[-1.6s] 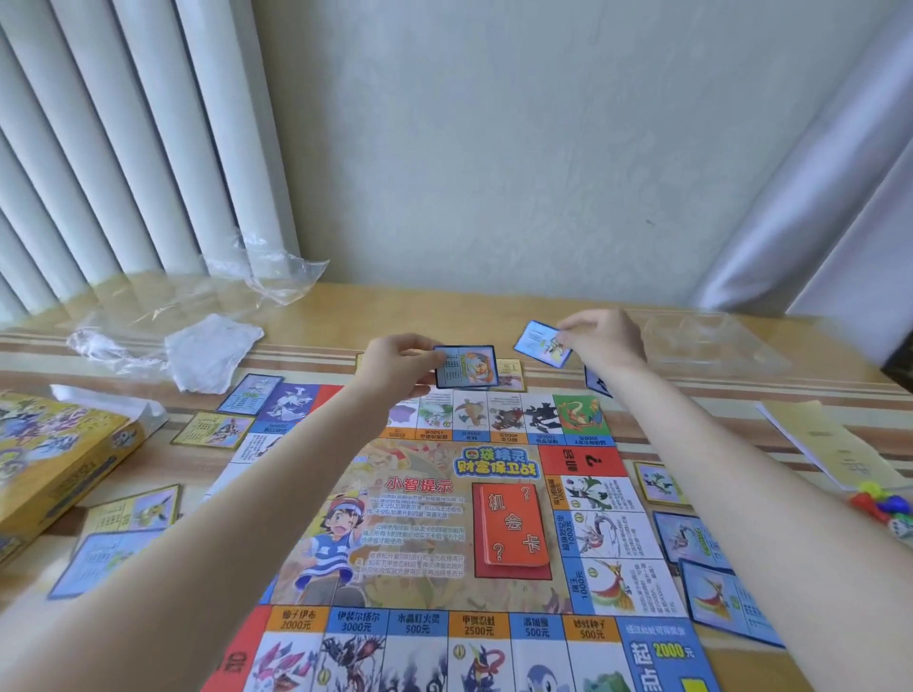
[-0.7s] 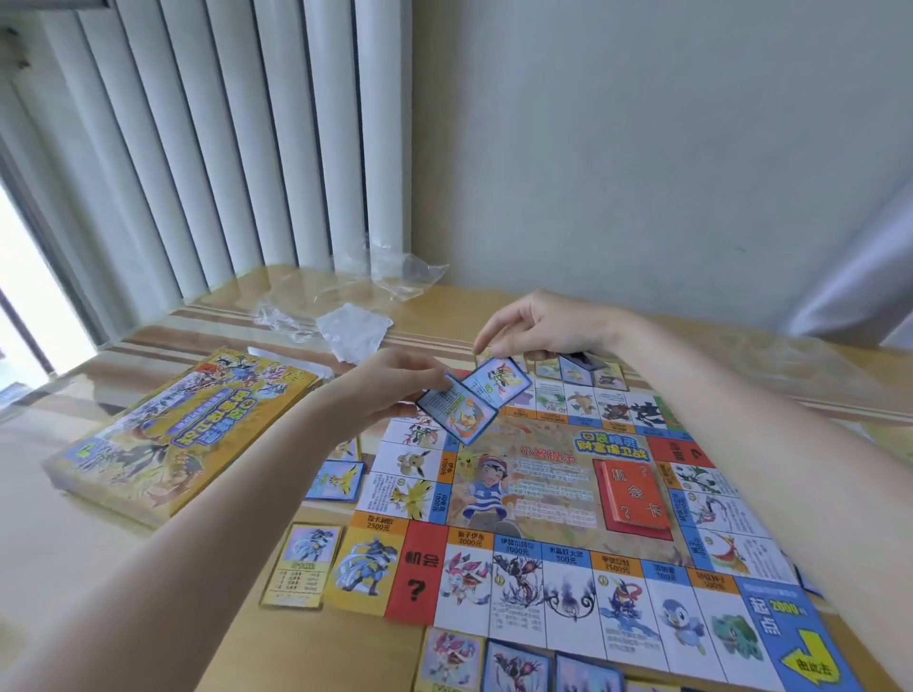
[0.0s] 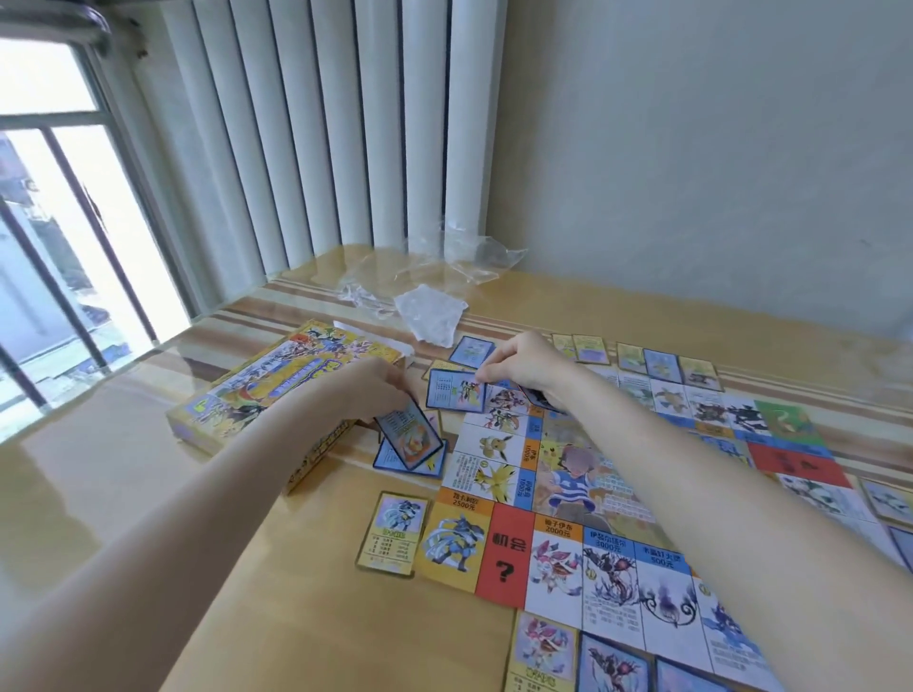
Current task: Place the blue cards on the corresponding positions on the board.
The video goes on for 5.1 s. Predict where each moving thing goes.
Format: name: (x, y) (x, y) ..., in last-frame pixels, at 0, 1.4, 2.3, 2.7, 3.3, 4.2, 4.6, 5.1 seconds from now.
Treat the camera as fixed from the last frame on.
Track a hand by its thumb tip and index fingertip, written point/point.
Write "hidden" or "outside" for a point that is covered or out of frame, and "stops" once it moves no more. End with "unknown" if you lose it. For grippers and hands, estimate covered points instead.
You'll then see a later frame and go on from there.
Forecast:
blue card with yellow winged creature: (456, 390) hidden (414, 407) stops
blue card with orange dragon: (408, 432) (576, 348) (760, 379) (767, 372) (769, 383) hidden hidden (781, 381)
blue card with black creature: (539, 398) (677, 382) (828, 422) (830, 422) hidden hidden hidden hidden
left hand: (405, 393)/(409, 401) (555, 335)/(559, 334) (695, 393)/(718, 369) (702, 396)/(721, 378) (695, 373)/(718, 354) (638, 355)/(668, 334) (615, 367)/(644, 350) (607, 363)/(638, 351)
right hand: (472, 376)/(477, 377) (583, 358)/(592, 357) (756, 386)/(776, 385) (786, 374)/(783, 378) (798, 384)/(803, 389) (726, 370)/(724, 368) (702, 363)/(693, 356) (672, 368)/(666, 367)

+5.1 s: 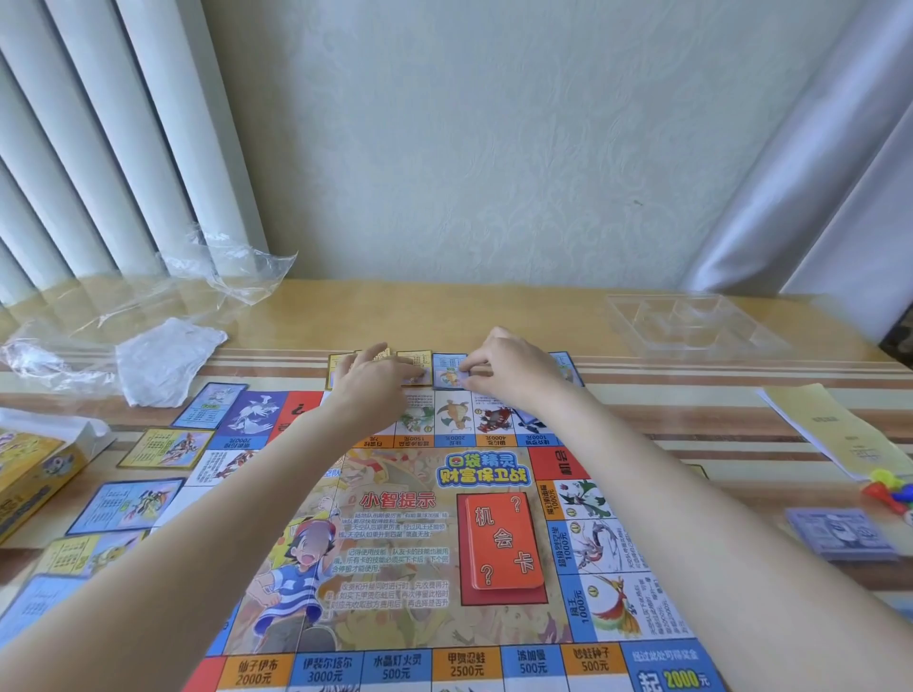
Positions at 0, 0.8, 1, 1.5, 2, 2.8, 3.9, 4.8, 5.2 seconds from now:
blue card with black creature: hidden (512, 365) (488, 347) (540, 359) (516, 371) hidden (519, 368) stops
left hand: (386, 383)/(427, 358) (501, 373)/(502, 385) (473, 346)/(479, 356) (452, 379)/(495, 366) (438, 380)/(480, 371) (377, 387)/(418, 353) (316, 371)/(347, 359) (297, 364)/(335, 352) (328, 388)/(379, 356)
right hand: (459, 374)/(458, 371) (491, 297)/(477, 330) (492, 352)/(489, 345) (545, 354)/(545, 329) (517, 370)/(529, 346) (484, 365)/(464, 370) (411, 369)/(398, 353) (389, 366)/(370, 354) (440, 369)/(404, 372)

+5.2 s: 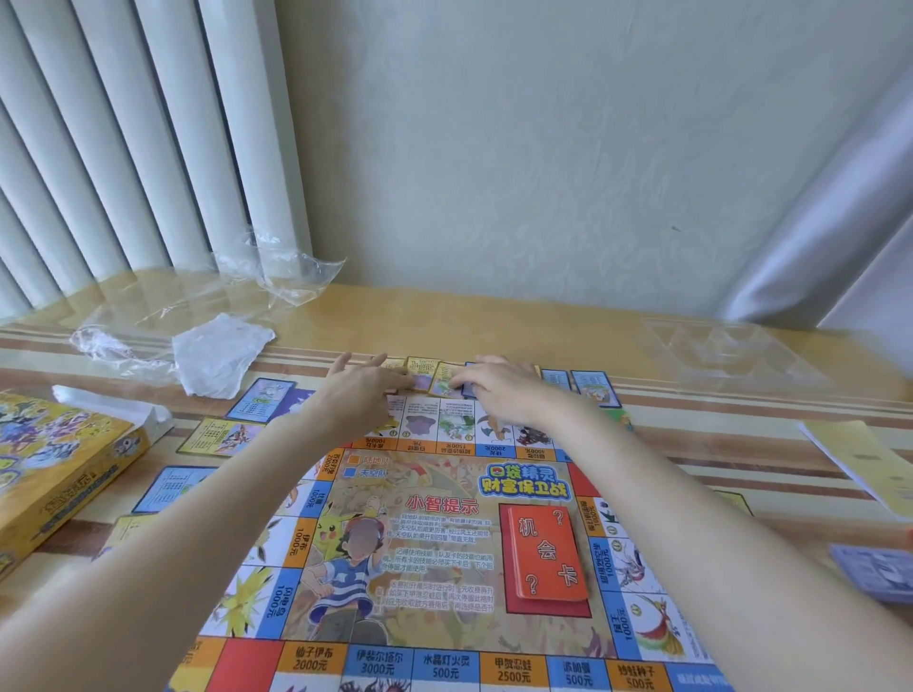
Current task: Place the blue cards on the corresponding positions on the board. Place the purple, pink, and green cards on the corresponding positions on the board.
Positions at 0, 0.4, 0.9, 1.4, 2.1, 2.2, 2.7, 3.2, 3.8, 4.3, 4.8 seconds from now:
stack of purple play money: (877, 572) (877, 572) (877, 572) (877, 572) (884, 503) (858, 473) (773, 505) (706, 489) (431, 343) (402, 356) (179, 450)
purple play banknote: hidden hidden hidden hidden hidden hidden (839, 486) (837, 572) stops
purple play banknote: hidden hidden hidden hidden hidden hidden hidden hidden (520, 339) (493, 351) (500, 351)
left hand: (373, 390)/(421, 364) (445, 374)/(484, 347) (792, 562)/(827, 543) (840, 590)/(862, 567) (813, 534)/(810, 490) (852, 507)/(875, 495) (795, 510)/(822, 504) (727, 503)/(735, 496) (450, 338)/(461, 347) (403, 352)/(426, 355) (182, 424)/(202, 440)
right hand: (480, 380)/(444, 380) (539, 380)/(514, 379) outside/(892, 543) outside/(854, 530) (903, 504)/(870, 498) (862, 481)/(828, 438) (844, 487)/(850, 468) (775, 461)/(772, 468) (540, 346)/(547, 340) (500, 334)/(500, 342) (214, 438)/(234, 440)

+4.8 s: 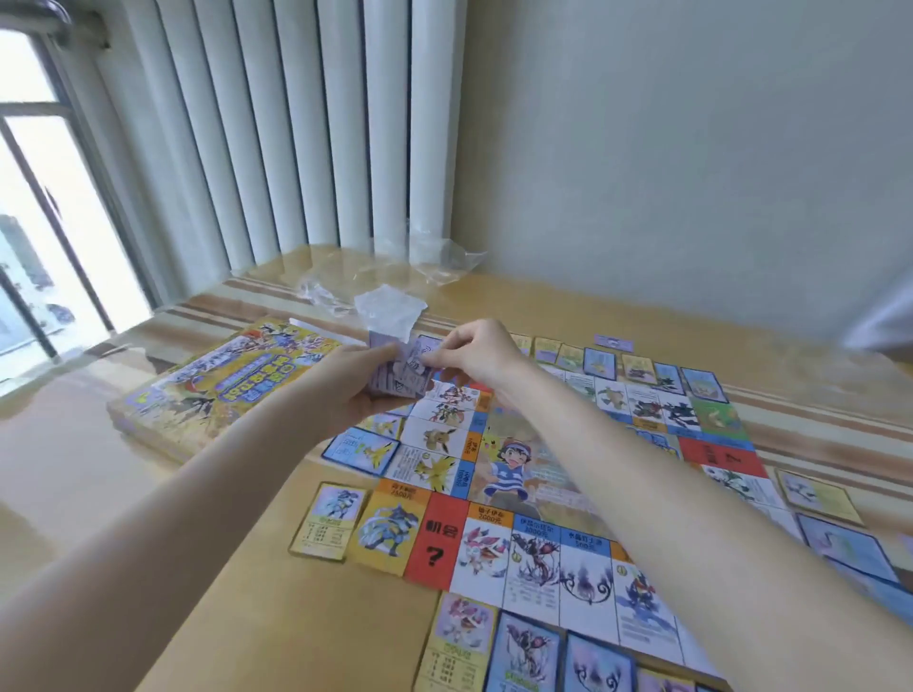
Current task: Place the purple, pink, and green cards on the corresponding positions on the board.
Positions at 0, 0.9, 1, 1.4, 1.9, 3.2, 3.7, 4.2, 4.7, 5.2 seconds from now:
stack of purple play money: (399, 367) (315, 388) (346, 394) (513, 521) (509, 583) outside outside outside outside outside
purple play banknote: (419, 354) (298, 429) stops
purple play banknote: hidden (334, 372) (360, 387) (534, 607) outside hidden hidden hidden hidden hidden
stack of blue play money: outside outside outside outside outside outside outside outside outside (839, 465)
left hand: (404, 349)/(414, 362) (319, 381)/(323, 387) (364, 390)/(365, 396) (545, 583)/(533, 567) (565, 607)/(555, 642) outside outside outside outside (824, 445)/(836, 451)
right hand: (419, 363)/(435, 365) (339, 355)/(344, 381) (346, 380)/(362, 384) (553, 629)/(560, 589) outside outside outside outside outside (884, 481)/(882, 464)

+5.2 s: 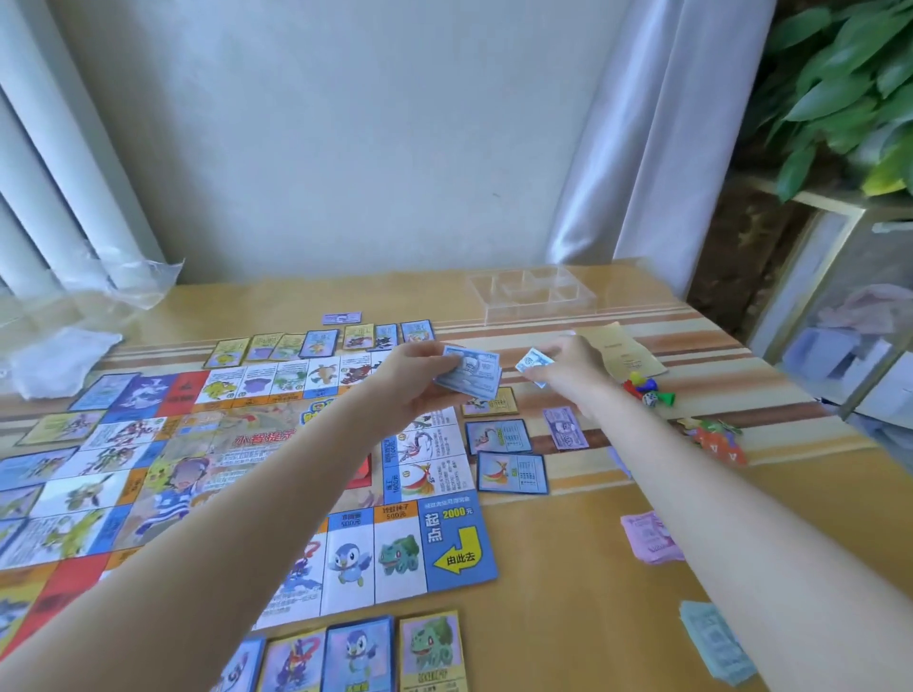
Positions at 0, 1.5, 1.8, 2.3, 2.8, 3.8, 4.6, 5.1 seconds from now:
stack of blue play money: (469, 372) (250, 311) (266, 319) (219, 331) outside outside outside (264, 631)
blue play banknote: (535, 365) hidden hidden hidden hidden hidden (544, 385) (544, 385)
blue play banknote: hidden (383, 295) (384, 309) stops
blue play banknote: hidden hidden hidden hidden (96, 303) hidden outside outside
left hand: (461, 359)/(459, 362) (252, 299)/(252, 305) (270, 307)/(266, 313) (225, 316)/(218, 327) (8, 329)/outside outside (155, 613)/(161, 609) (298, 547)/(297, 549)
right hand: (530, 370)/(534, 356) (389, 294)/(395, 300) (393, 315)/(400, 310) (246, 300)/(260, 312) (131, 318)/(127, 304) outside outside (319, 557)/(324, 566)

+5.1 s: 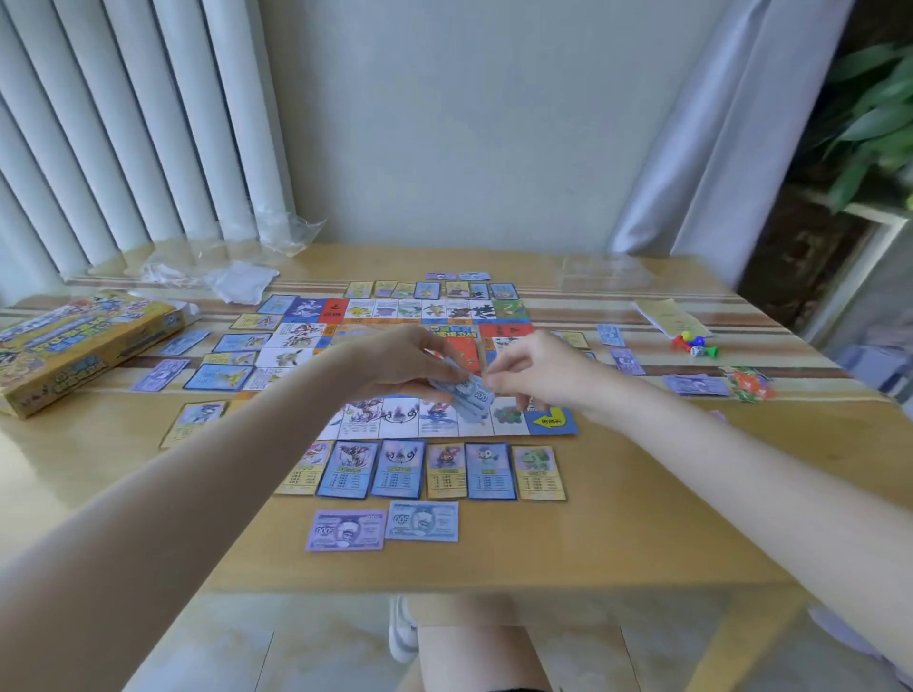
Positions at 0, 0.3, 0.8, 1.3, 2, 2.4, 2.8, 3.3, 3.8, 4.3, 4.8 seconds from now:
stack of purple play money: (698, 385) (698, 385) (698, 385) (698, 385) (690, 377) (695, 375) (720, 365) (842, 462) (842, 461) hidden hidden
stack of blue play money: (468, 394) (611, 361) (786, 399) (791, 420) (788, 418) (788, 418) (788, 418) (788, 418) (788, 418) hidden hidden
stack of pink play money: (707, 429) (707, 429) (707, 429) (713, 429) (710, 430) (712, 430) (718, 428) (715, 394) (682, 386) (632, 384) (562, 352)
pink play banknote: hidden hidden hidden hidden hidden hidden hidden hidden hidden (642, 378) (661, 399)
left hand: (463, 378)/(465, 376) (599, 356)/(596, 351) (718, 413)/(683, 404) (720, 433)/(692, 405) (718, 436)/(686, 415) (720, 433)/(686, 410) (720, 429)/(698, 399) (707, 408)/(710, 405) (686, 371)/(700, 381) (641, 374)/(644, 378) (572, 350)/(568, 350)
right hand: (481, 381)/(484, 386) (611, 369)/(601, 355) (796, 400)/(782, 394) (789, 422)/(791, 410) (700, 390)/(687, 371) (709, 390)/(695, 374) (729, 360)/(710, 356) (830, 452)/(813, 434) (709, 359)/(716, 382) (645, 384)/(660, 379) (650, 387)/(639, 384)

